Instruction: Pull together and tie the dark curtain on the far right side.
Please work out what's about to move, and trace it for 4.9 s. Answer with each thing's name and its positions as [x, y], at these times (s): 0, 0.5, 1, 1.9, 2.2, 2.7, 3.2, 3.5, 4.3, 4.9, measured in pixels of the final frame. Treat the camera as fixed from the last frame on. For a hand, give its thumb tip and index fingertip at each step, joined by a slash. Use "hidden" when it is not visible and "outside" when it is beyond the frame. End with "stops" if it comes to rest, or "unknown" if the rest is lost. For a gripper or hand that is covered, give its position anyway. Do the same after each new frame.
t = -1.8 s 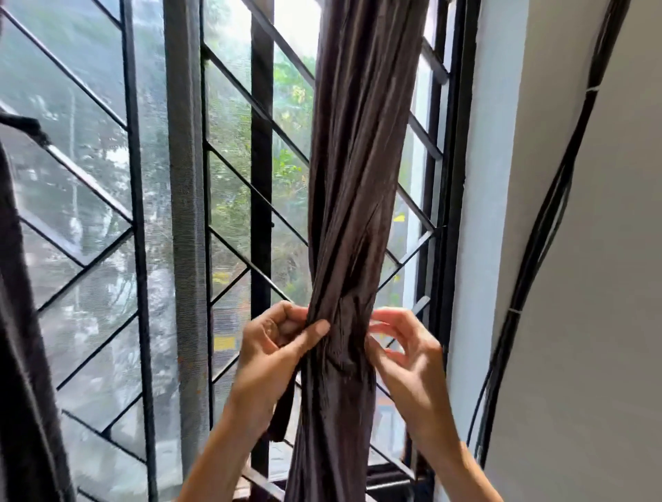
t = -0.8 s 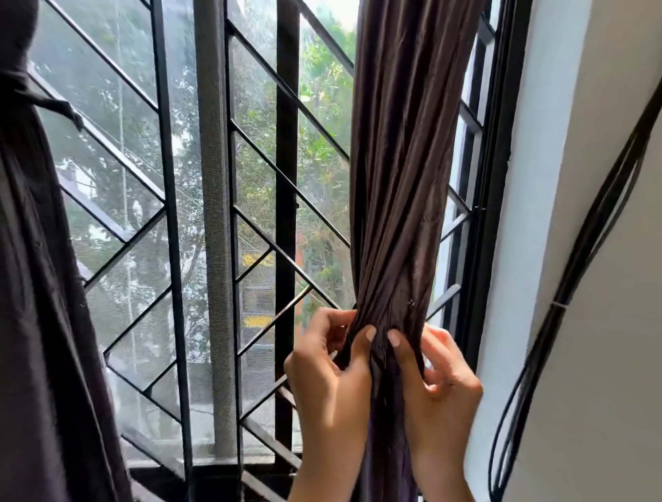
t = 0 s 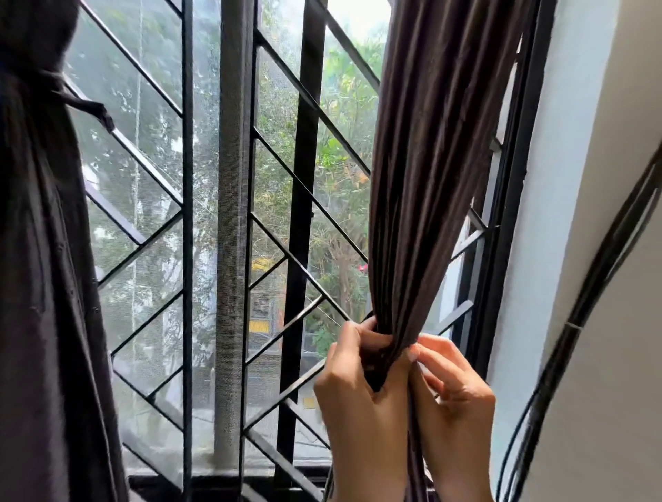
dark brown curtain: [405, 285] [381, 296] [386, 296] [381, 287] [396, 286] [424, 296] [429, 282] [421, 276] [418, 286] [431, 311]
dark fabric curtain tie: hidden [308, 417] [407, 355] [372, 342] [388, 343] [424, 354] [432, 340] [422, 331] [426, 346] [429, 371]
left hand: [418, 348]/[399, 345] [373, 329]/[338, 327] [371, 328]/[360, 335] [367, 325]/[366, 328] [382, 322]/[379, 330] [417, 346]/[429, 334] [424, 340]/[425, 342] [417, 337]/[416, 331] [424, 357]/[417, 346] [423, 361]/[412, 348]
right hand: [400, 347]/[391, 340] [371, 358]/[405, 306] [393, 338]/[426, 331] [350, 359]/[391, 330] [371, 386]/[391, 352] [453, 364]/[436, 355] [463, 328]/[460, 330] [437, 359]/[444, 331] [441, 360]/[448, 326] [416, 380]/[437, 363]

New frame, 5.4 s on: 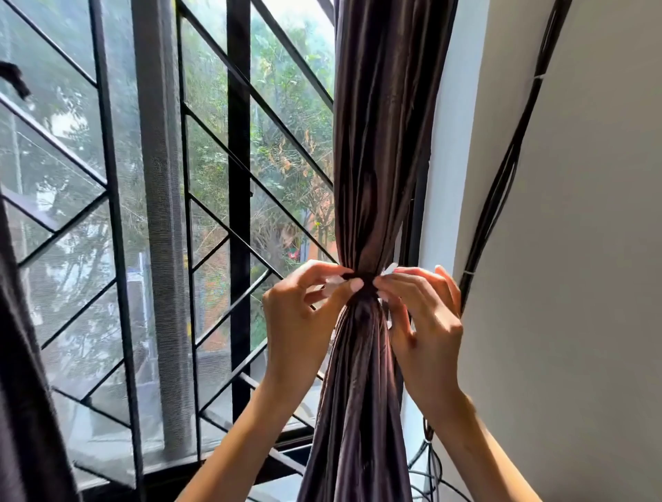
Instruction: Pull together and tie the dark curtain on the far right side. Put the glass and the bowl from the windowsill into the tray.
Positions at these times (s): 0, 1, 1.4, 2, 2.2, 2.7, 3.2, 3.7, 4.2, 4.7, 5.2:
dark brown curtain: [364, 248] [353, 246] [350, 249] [354, 252] [369, 253] hidden hidden hidden hidden hidden hidden
dark fabric curtain tie: [365, 285] [354, 284] [363, 281] [389, 274] [408, 272] [380, 271] hidden hidden hidden hidden hidden
left hand: [359, 279]/[352, 275] [345, 278]/[329, 284] [339, 272]/[325, 290] [351, 269]/[345, 278] [374, 267]/[370, 273] [261, 343]/[264, 332] outside outside outside outside outside
right hand: [389, 290]/[380, 280] [363, 289]/[369, 285] [390, 283]/[388, 291] [417, 273]/[412, 273] [434, 287]/[420, 275] [327, 364]/[300, 364] outside outside outside outside outside

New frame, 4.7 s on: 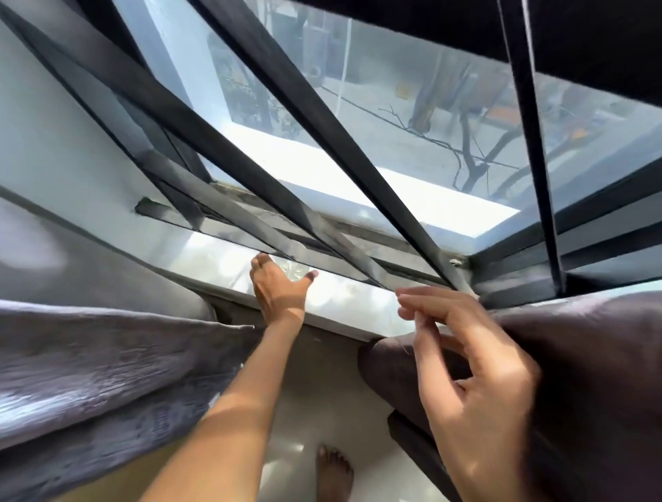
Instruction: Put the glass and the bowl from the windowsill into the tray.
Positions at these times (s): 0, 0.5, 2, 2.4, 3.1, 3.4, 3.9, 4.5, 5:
clear glass cup: [291, 269] [287, 456] hidden hidden hidden hidden hidden hidden hidden
dark purple-grey curtain: [590, 393] [590, 393] [590, 393] [590, 393] [590, 393] [590, 393] outside outside outside
left hand: [314, 269]/[266, 260] [301, 499]/[276, 422] unknown
right hand: [423, 320]/[400, 304] outside unknown

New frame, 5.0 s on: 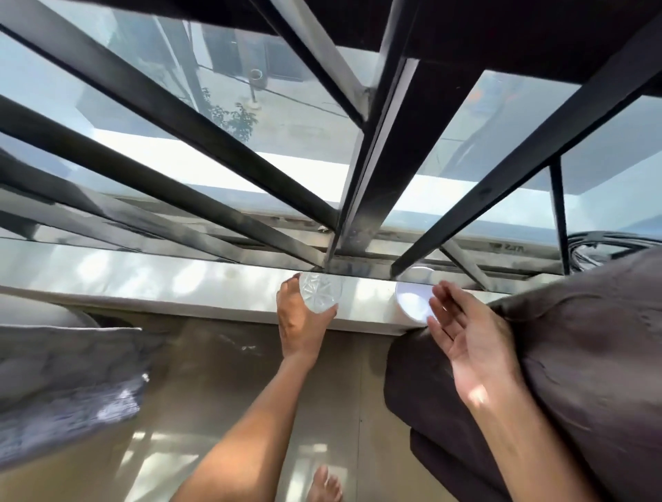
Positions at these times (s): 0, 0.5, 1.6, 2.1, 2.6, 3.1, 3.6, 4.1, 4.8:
clear glass cup: [320, 291] outside hidden hidden hidden hidden hidden hidden hidden
small lavender-white bowl: [419, 294] [419, 294] [419, 294] [419, 294] [419, 294] [419, 294] [419, 294] [428, 295] outside
dark purple-grey curtain: [579, 373] [236, 494] stops
left hand: [337, 304]/[305, 281] outside unknown
right hand: [448, 285]/[442, 281] [177, 452]/[156, 461] unknown

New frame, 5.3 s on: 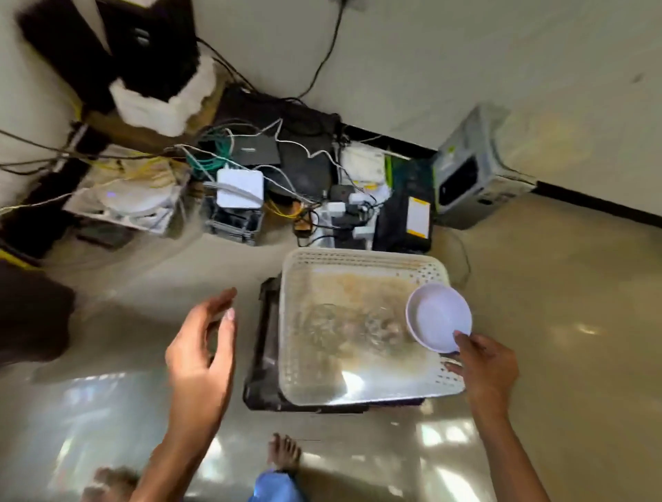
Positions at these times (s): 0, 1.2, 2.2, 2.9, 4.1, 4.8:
dark brown curtain: [31, 311] [31, 311] outside outside [17, 312] [17, 312]
clear glass cup: [381, 328] [367, 325] hidden hidden hidden [382, 328]
small lavender-white bowl: [439, 317] [430, 331] stops
clear glass cup: hidden hidden hidden outside outside [332, 356]
left hand: [234, 312]/[238, 296] [201, 328]/[204, 311] outside outside outside [259, 395]/[231, 327]
right hand: [457, 337]/[455, 348] [366, 329]/[357, 330] outside outside outside [351, 352]/[350, 353]

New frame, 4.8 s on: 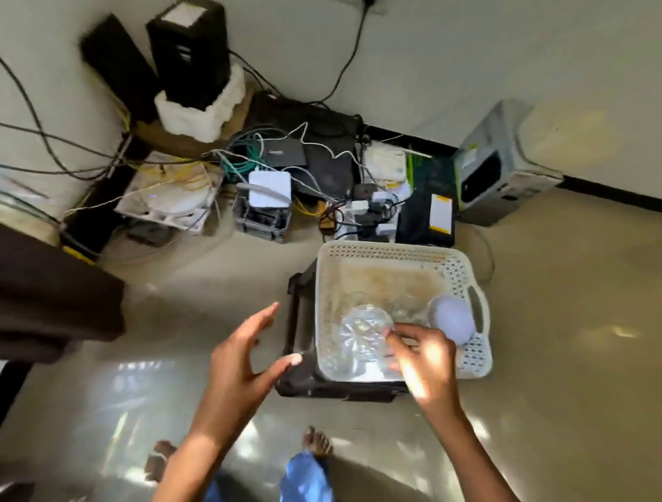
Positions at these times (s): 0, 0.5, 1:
clear glass cup: [367, 332] [405, 262] [380, 275]
left hand: [308, 360]/[281, 305] [366, 312]/[354, 294] [357, 302]/[348, 286]
right hand: [383, 331]/[382, 332] [418, 271]/[415, 272] [390, 281]/[391, 288]

